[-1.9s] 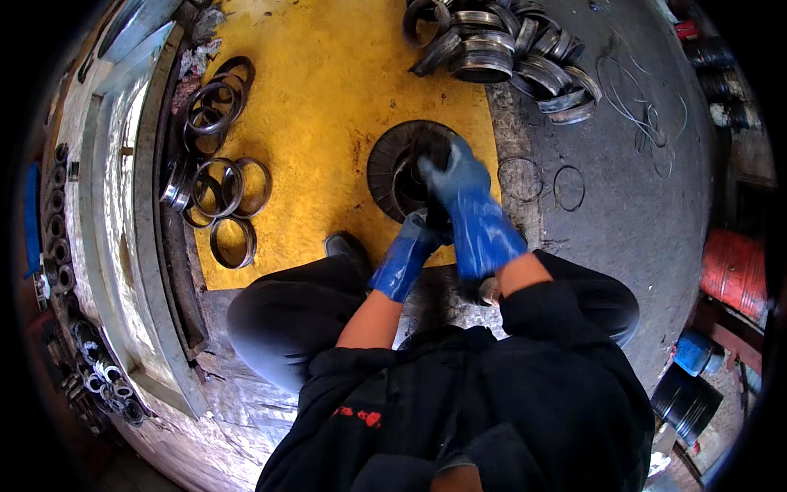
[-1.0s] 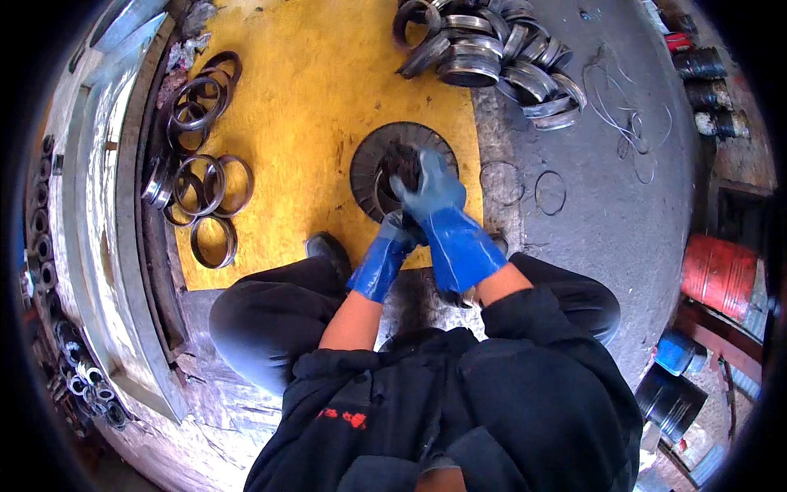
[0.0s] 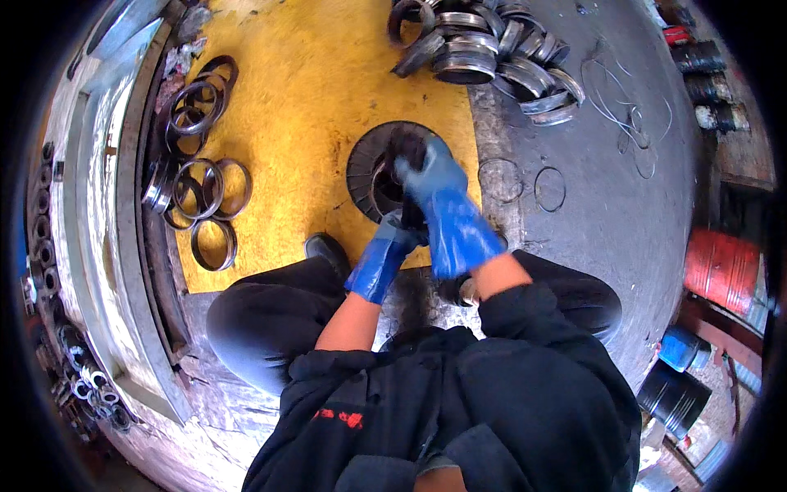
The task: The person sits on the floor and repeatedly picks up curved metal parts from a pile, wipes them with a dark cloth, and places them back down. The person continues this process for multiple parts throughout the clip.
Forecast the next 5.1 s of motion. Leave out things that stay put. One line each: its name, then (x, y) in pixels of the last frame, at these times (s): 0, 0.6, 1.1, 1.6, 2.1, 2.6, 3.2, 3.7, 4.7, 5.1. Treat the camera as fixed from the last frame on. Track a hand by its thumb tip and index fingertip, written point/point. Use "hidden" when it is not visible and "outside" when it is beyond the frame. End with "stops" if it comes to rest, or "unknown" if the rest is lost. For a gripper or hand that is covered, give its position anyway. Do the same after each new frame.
dark cloth: (407, 149) (397, 186) (413, 144) (393, 198) (414, 139) (390, 162) (478, 153) (351, 157) (344, 200) (416, 191)
metal bearing ring: (413, 203) (417, 173) (424, 187) (415, 171) (419, 181) (393, 199) (391, 179) (356, 181) (365, 175) (384, 178)
left hand: (429, 227)/(428, 218) (422, 207)/(428, 196) (435, 232)/(432, 219) (420, 203)/(424, 194) (437, 227)/(433, 213) (411, 215)/(409, 198) (395, 196)/(386, 182) (360, 196)/(360, 182) (334, 177)/(361, 172) (374, 190)/(368, 173)
right hand: (404, 164)/(414, 140) (397, 198)/(414, 162) (414, 138)/(411, 137) (400, 203)/(413, 170) (416, 145)/(411, 142) (393, 176)/(408, 143) (472, 145)/(467, 143) (353, 171)/(367, 142) (358, 217)/(359, 185) (438, 199)/(426, 167)

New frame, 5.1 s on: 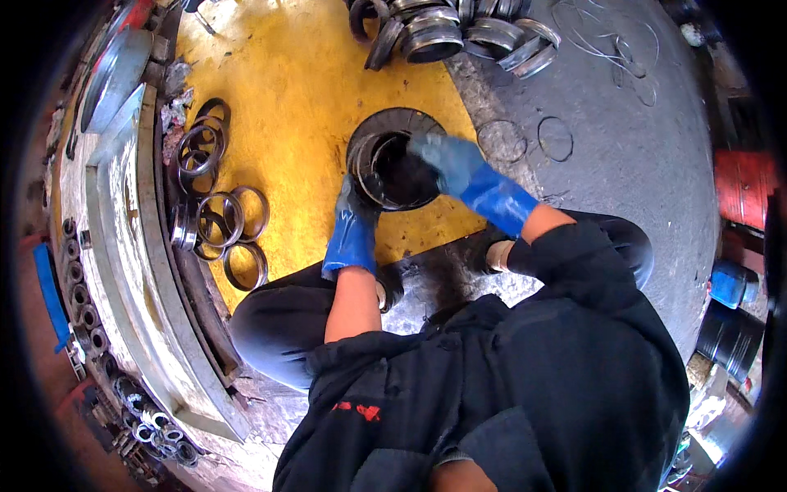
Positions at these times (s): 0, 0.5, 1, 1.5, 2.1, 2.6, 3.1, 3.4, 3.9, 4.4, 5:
dark cloth: (411, 171) (406, 173) (437, 157) (442, 164) (405, 161) (377, 181) (401, 174) (415, 156) (401, 75) (373, 72) (461, 181)
metal bearing ring: (392, 171) (390, 170) (406, 152) (252, 146) (229, 212) stops
metal bearing ring: (384, 44) (384, 44) (384, 44) (384, 44) (384, 44) (384, 44) (384, 44) (384, 44) (384, 44) (382, 45) (409, 169)
left hand: (376, 182)/(368, 168) (345, 177)/(359, 161) (395, 144)/(401, 147) (229, 158)/(226, 150) (302, 132)/(314, 132) (362, 153)/(390, 142) (386, 160)/(396, 152) (406, 141)/(410, 147) (366, 149)/(361, 145) (354, 182)/(349, 176) (407, 186)/(403, 144)
right hand: (435, 173)/(412, 146) (427, 190)/(422, 166) (439, 141)/(423, 140) (450, 146)/(438, 140) (411, 153)/(400, 135) (392, 190)/(393, 145) (397, 170)/(400, 152) (409, 137)/(406, 146) (394, 56)/(391, 61) (371, 51)/(368, 62) (435, 189)/(429, 181)

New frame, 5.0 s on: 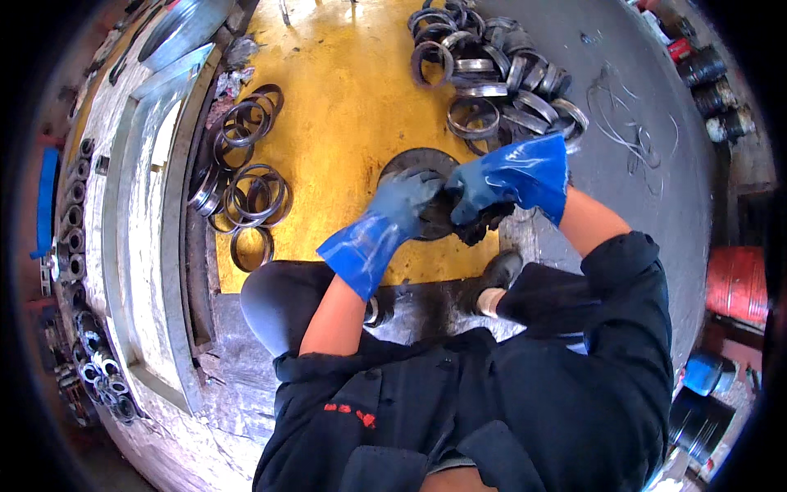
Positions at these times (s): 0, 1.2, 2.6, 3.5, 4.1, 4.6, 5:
dark cloth: (480, 221) (430, 196) (423, 228) (426, 212) (416, 227) (385, 176) (439, 179)
metal bearing ring: (440, 200) (422, 199) (432, 203) (428, 202) (423, 200) (408, 204) (412, 206)
left hand: (433, 216)/(439, 180) (424, 183)/(404, 174) (409, 174)/(410, 169) (407, 174)/(413, 175) (394, 178)/(408, 180) (390, 185)/(402, 181) (391, 193)/(396, 187)
right hand: (459, 222)/(454, 215) (439, 198)/(433, 182) (428, 238)/(423, 224) (431, 193)/(422, 194) (423, 249)/(427, 224) (397, 197)/(392, 168) (442, 195)/(457, 178)

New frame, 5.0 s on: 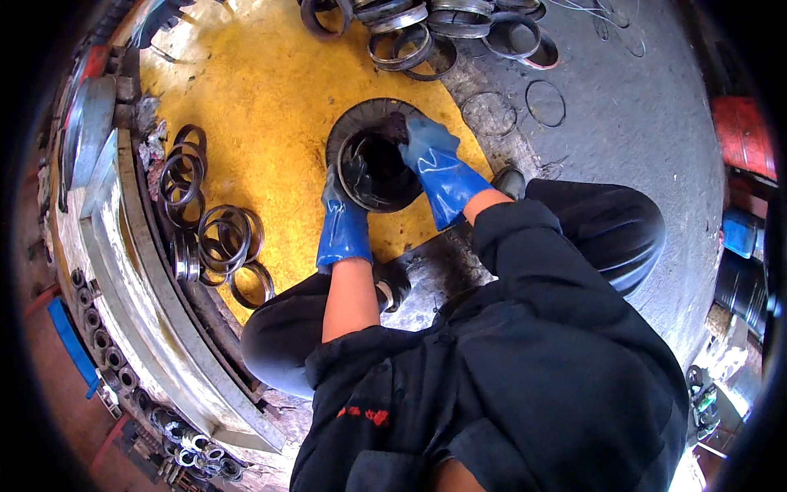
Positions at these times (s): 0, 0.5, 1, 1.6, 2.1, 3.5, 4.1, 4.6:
dark cloth: (392, 129) (413, 187) (402, 162) (435, 104) (414, 160) (373, 104) (371, 143) (375, 100)
metal bearing ring: (379, 169) (390, 158) (390, 163) (401, 166) (381, 158) (394, 152) (408, 178) (402, 151)
left hand: (350, 167)/(354, 155) (342, 157)/(362, 146) (347, 147)/(366, 144) (368, 181)/(383, 162) (363, 125)/(385, 122) (413, 157)/(417, 150) (411, 164)/(416, 158) (430, 171)/(426, 160)
right hand: (404, 145)/(412, 118) (418, 198)/(421, 194) (410, 143)/(404, 147) (438, 111)/(431, 101) (414, 155)/(406, 138) (367, 117)/(373, 108) (373, 156)/(370, 124) (375, 117)/(378, 113)

